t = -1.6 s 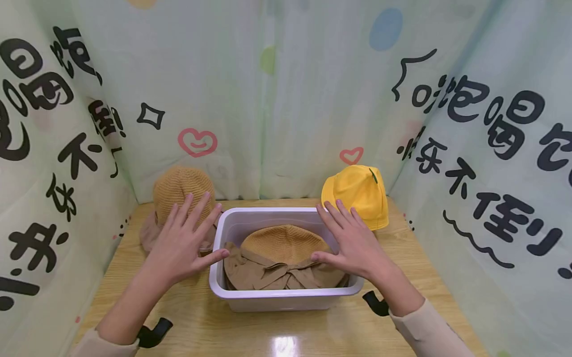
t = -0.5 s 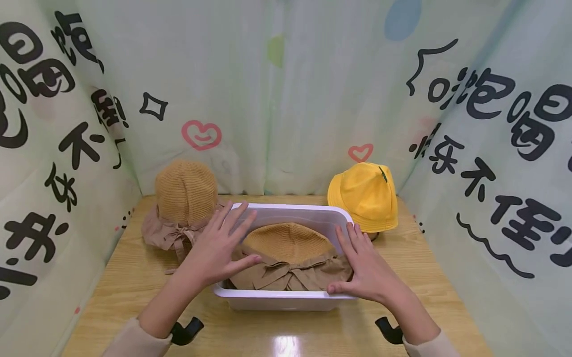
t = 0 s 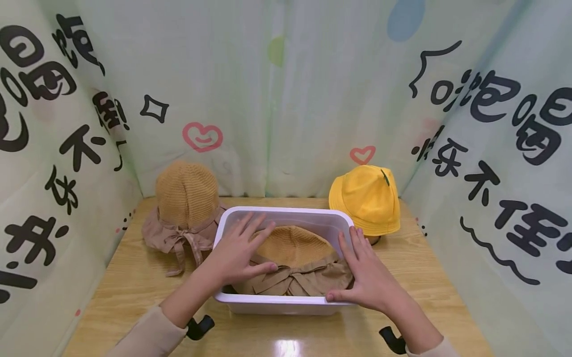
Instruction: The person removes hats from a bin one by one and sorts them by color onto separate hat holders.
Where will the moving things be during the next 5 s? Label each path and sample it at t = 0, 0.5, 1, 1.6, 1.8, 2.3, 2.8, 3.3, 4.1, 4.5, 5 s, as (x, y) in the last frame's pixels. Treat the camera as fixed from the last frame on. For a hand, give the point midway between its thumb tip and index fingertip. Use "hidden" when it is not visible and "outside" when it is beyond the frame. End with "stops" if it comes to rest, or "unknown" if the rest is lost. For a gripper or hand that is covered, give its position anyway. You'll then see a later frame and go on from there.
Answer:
tan woven hat with brown brim and bow: (290, 260) (290, 260) (290, 260) (290, 260) (290, 260) (291, 261) (290, 260) (289, 259) (275, 243) (263, 227) (243, 208)
left hand: (283, 242) (290, 245) (290, 249) (285, 250) (284, 251) (279, 240) (275, 239) (276, 235) (272, 209) (255, 196) (228, 173)

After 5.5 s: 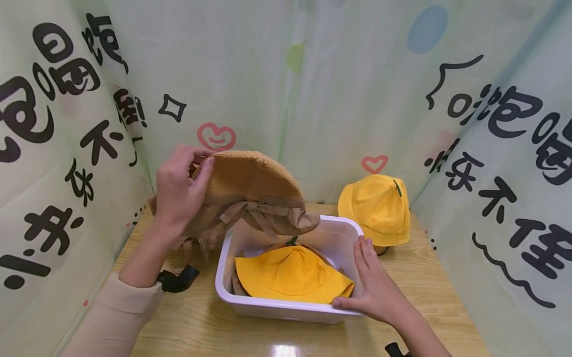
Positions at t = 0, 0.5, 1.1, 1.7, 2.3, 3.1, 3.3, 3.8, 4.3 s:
tan woven hat with brown brim and bow: (238, 195) (222, 182) (204, 171) (195, 170) (193, 175) (198, 176) (198, 179) (208, 187) (217, 191)
left hand: (222, 158) (196, 145) (172, 132) (162, 133) (161, 137) (167, 135) (171, 136) (183, 141) (198, 142)
right hand: (351, 268) (351, 268) (351, 268) (349, 268) (335, 248) (280, 177) (270, 164) (252, 155) (245, 165)

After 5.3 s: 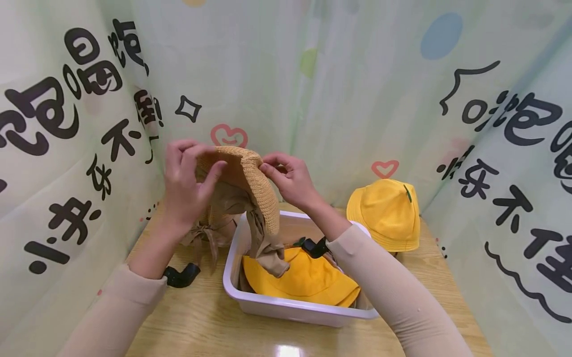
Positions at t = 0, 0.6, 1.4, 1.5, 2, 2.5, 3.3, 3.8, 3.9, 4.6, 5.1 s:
tan woven hat with brown brim and bow: (240, 193) (248, 197) (238, 189) (237, 188) (225, 185) (216, 177) (209, 184) (208, 184) (207, 184) (209, 187) (214, 189)
left hand: (230, 155) (262, 175) (238, 168) (234, 167) (217, 161) (203, 153) (196, 153) (197, 155) (196, 156) (196, 159) (213, 164)
right hand: (269, 166) (267, 174) (265, 163) (265, 162) (265, 160) (262, 162) (252, 169) (250, 170) stops

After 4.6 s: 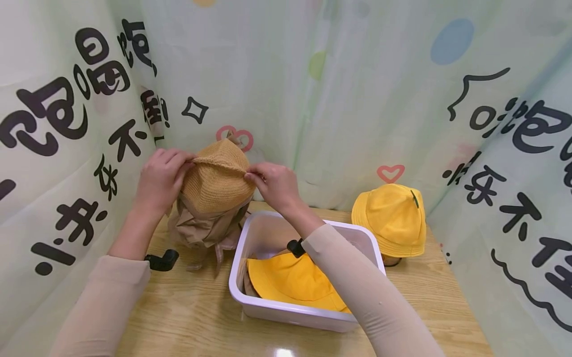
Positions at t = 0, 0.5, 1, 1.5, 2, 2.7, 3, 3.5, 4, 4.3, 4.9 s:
left hand: (204, 161) (221, 166) (243, 169) (235, 174) (230, 180) (229, 182) stops
right hand: (254, 174) (254, 175) (252, 172) (247, 172) (237, 175) (235, 177) (234, 178) (230, 180) (232, 182) (231, 185) (230, 179)

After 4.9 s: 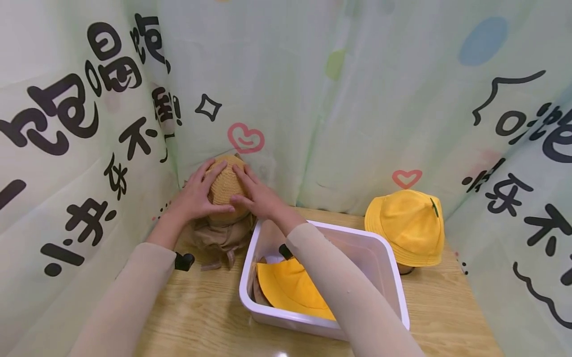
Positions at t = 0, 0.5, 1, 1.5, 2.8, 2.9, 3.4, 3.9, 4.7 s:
left hand: (239, 186) (238, 186) (238, 187) (236, 191) (237, 190) (238, 190) (246, 189) (263, 209) (281, 256)
right hand: (241, 181) (241, 182) (241, 184) (242, 191) (239, 187) (240, 187) (254, 188) (276, 192) (296, 207)

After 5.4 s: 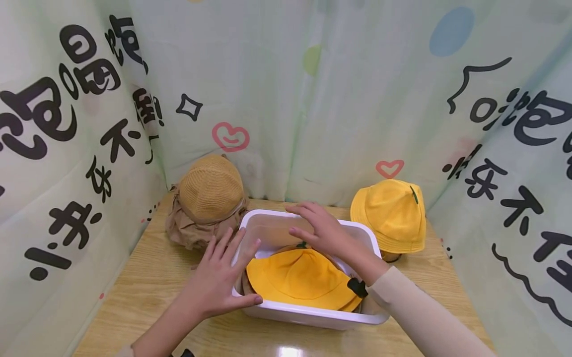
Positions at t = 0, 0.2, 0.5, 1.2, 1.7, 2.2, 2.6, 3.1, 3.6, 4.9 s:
yellow bucket hat with green sprout: (299, 278) (299, 278) (299, 278) (299, 278) (299, 278) (300, 278) (301, 277) (300, 277) (301, 277) (313, 253)
right hand: (295, 220) (300, 229) (305, 239) (315, 249) (317, 252) (316, 252) (317, 254) (318, 255) (315, 251) (332, 224)

